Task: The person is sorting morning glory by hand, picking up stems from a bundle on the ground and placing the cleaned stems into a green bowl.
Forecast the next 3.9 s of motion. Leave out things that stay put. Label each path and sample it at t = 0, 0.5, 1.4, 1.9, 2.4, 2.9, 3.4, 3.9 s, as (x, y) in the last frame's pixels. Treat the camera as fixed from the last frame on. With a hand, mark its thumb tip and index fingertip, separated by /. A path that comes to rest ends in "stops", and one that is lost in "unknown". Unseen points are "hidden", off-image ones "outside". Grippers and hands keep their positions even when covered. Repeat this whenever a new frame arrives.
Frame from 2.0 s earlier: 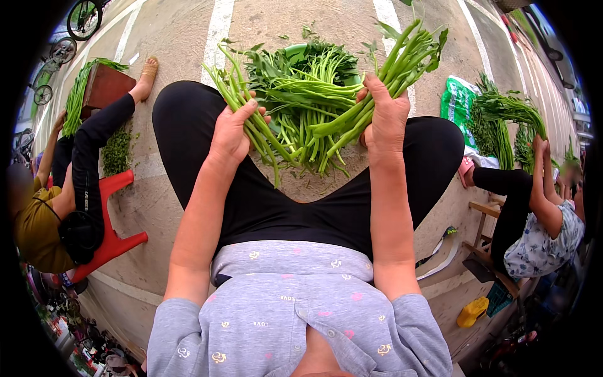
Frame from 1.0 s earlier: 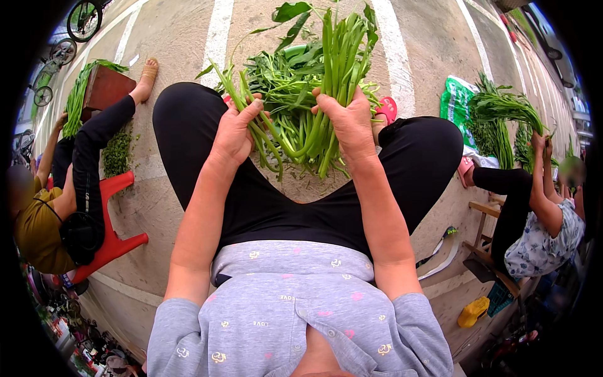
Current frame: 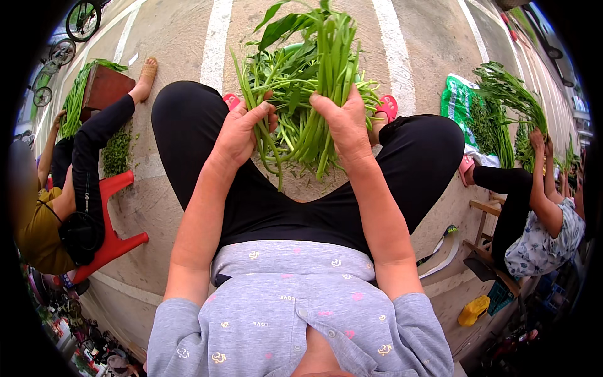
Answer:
bunch of morning glory stems: (327, 96) (310, 100) (301, 100) (303, 100) (302, 100) (294, 102) (306, 102) (293, 104)
left hand: (265, 103)/(271, 96) (275, 111)/(280, 102) (282, 119)/(287, 110) (276, 108)/(283, 107) (270, 105)/(271, 101) (273, 107)/(276, 102) (261, 102)/(267, 94) (272, 107)/(275, 99)
right hand: (316, 97)/(323, 80) (297, 108)/(303, 88) (291, 111)/(298, 92) (292, 111)/(298, 91) (292, 113)/(297, 90) (283, 122)/(289, 99) (295, 112)/(299, 92) (286, 121)/(290, 98)

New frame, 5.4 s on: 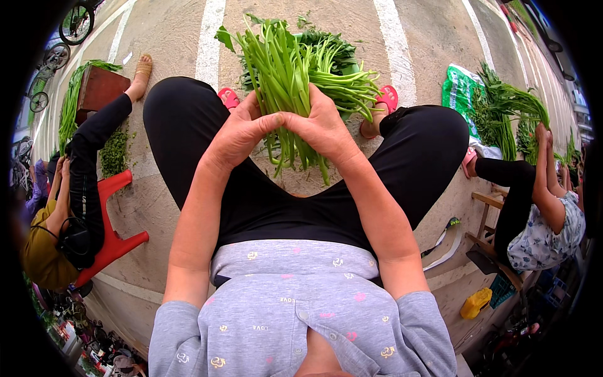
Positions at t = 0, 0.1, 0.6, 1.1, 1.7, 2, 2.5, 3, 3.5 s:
bunch of morning glory stems: (285, 97) (285, 97) (285, 97) (296, 95) (285, 96) (283, 98) (285, 96) (300, 88) (295, 90)
left hand: (283, 114)/(283, 89) (282, 113)/(282, 89) (277, 108)/(281, 88) (260, 97)/(267, 91) (273, 97)/(280, 94) (266, 95)/(280, 90) (261, 89)/(290, 86) (264, 92)/(262, 86) (274, 107)/(289, 87)
right hand: (279, 115)/(286, 90) (279, 114)/(287, 90) (283, 113)/(289, 91) (287, 105)/(288, 88) (278, 121)/(279, 98) (280, 121)/(283, 93) (276, 121)/(288, 93) (291, 104)/(293, 83) (285, 105)/(298, 80)

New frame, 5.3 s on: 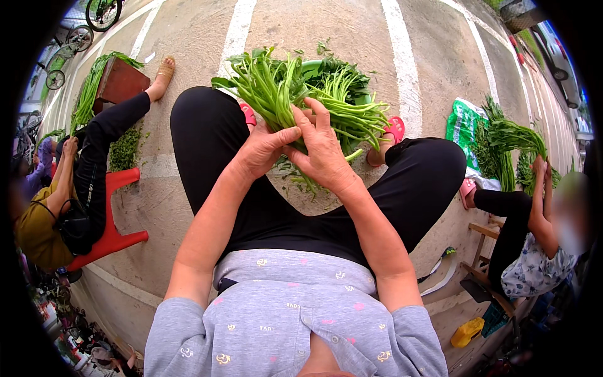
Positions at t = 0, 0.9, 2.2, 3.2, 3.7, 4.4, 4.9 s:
bunch of morning glory stems: (283, 115) (279, 115) (278, 123) (331, 115) (519, 117) (441, 196) (424, 232)
left hand: (299, 129)/(305, 109) (282, 116)/(286, 102) (263, 105)/(285, 96) (258, 106)/(276, 92) (258, 109)/(269, 95) (258, 110)/(272, 98) (257, 111)/(271, 100)
right hand: (290, 149)/(294, 107) (279, 154)/(303, 105) (285, 161)/(278, 146) (346, 146)/(353, 130) (503, 122)/(512, 117) (423, 203)/(428, 201) (402, 214)/(408, 209)

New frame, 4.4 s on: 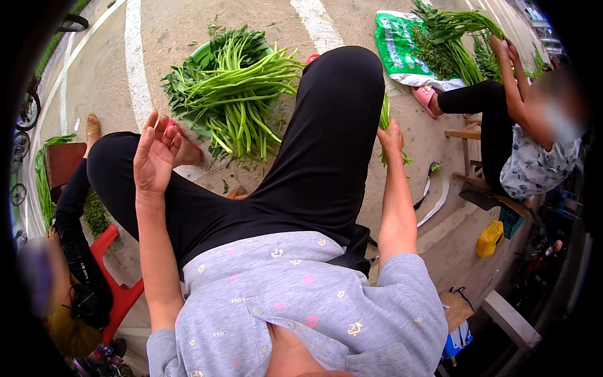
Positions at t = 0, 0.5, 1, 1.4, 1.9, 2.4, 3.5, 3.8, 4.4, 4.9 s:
bunch of morning glory stems: (385, 118) (388, 163) (376, 182) (376, 182) hidden hidden hidden hidden hidden hidden
bunch of morning glory stems: (236, 82) (236, 82) (236, 82) (236, 82) (236, 82) (236, 82) (229, 91) (217, 83) (176, 122) (165, 130)
left hand: (147, 131)/(157, 112) (148, 133)/(158, 114) (153, 133)/(161, 115) (167, 127)/(170, 115) (178, 124)/(180, 114) (177, 126)/(179, 118) (177, 127)/(180, 118) (178, 127)/(181, 117) (178, 129)/(199, 103) (173, 124)/(179, 110)
right hand: (380, 130)/(386, 126) (365, 149)/(370, 142) (360, 142)/(370, 134) (374, 35)/(382, 24) (257, 47)/(253, 23) (251, 103)/(233, 65) (247, 90)/(240, 85) (235, 86)/(232, 77) (181, 143)/(178, 120) (189, 127)/(187, 119)

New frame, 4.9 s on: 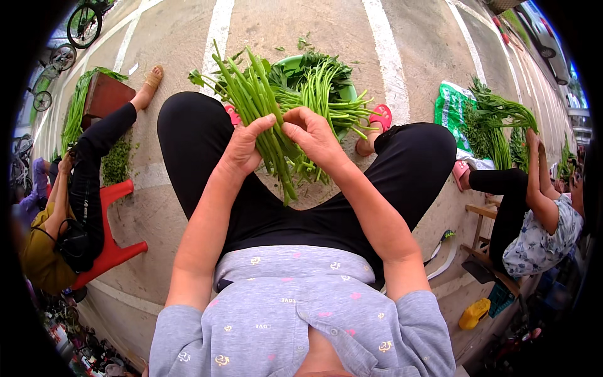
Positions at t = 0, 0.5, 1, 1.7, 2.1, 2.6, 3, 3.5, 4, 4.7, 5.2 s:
left hand: (270, 117)/(275, 106) (271, 117)/(274, 111) (282, 124)/(283, 111) (273, 117)/(275, 110) (267, 116)/(268, 110) (282, 125)/(285, 111) (285, 129)/(287, 114) (273, 120)/(273, 115) (281, 126)/(283, 114) (279, 124)/(283, 115) (254, 111)/(255, 109)
right hand: (285, 126)/(283, 118) (336, 78)/(335, 78) (293, 108)/(292, 106) (277, 130)/(284, 117) (328, 89)/(330, 86) (286, 115)/(289, 113) (287, 117)/(287, 115) (310, 92)/(316, 89) (284, 120)/(285, 115) (288, 115)/(286, 114) (307, 95)/(311, 97)

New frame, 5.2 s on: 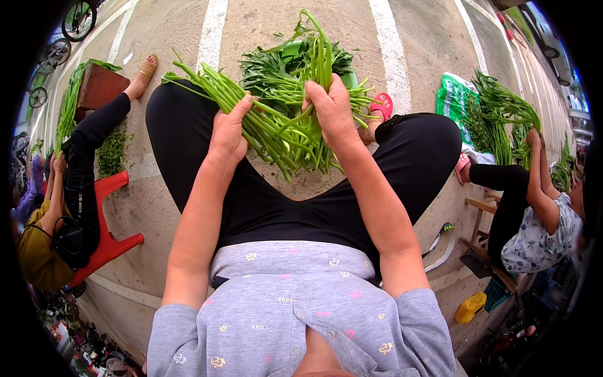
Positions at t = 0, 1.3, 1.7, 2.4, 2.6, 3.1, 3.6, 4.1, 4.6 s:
bunch of morning glory stems: (253, 113) (267, 107) (258, 111) (268, 107) (269, 107) (267, 106) stops
left hand: (250, 98)/(252, 96) (274, 109)/(276, 100) (266, 104)/(268, 100) (275, 109)/(278, 97) (276, 108)/(279, 98) (276, 107)/(278, 103) (274, 104)/(278, 102) stops
right hand: (307, 81)/(311, 83) (279, 113)/(283, 96) (317, 77)/(320, 72) (271, 118)/(277, 97) (273, 118)/(277, 97) (274, 119)/(277, 102) (277, 115)/(279, 102) (292, 97)/(289, 90) (272, 121)/(286, 100)

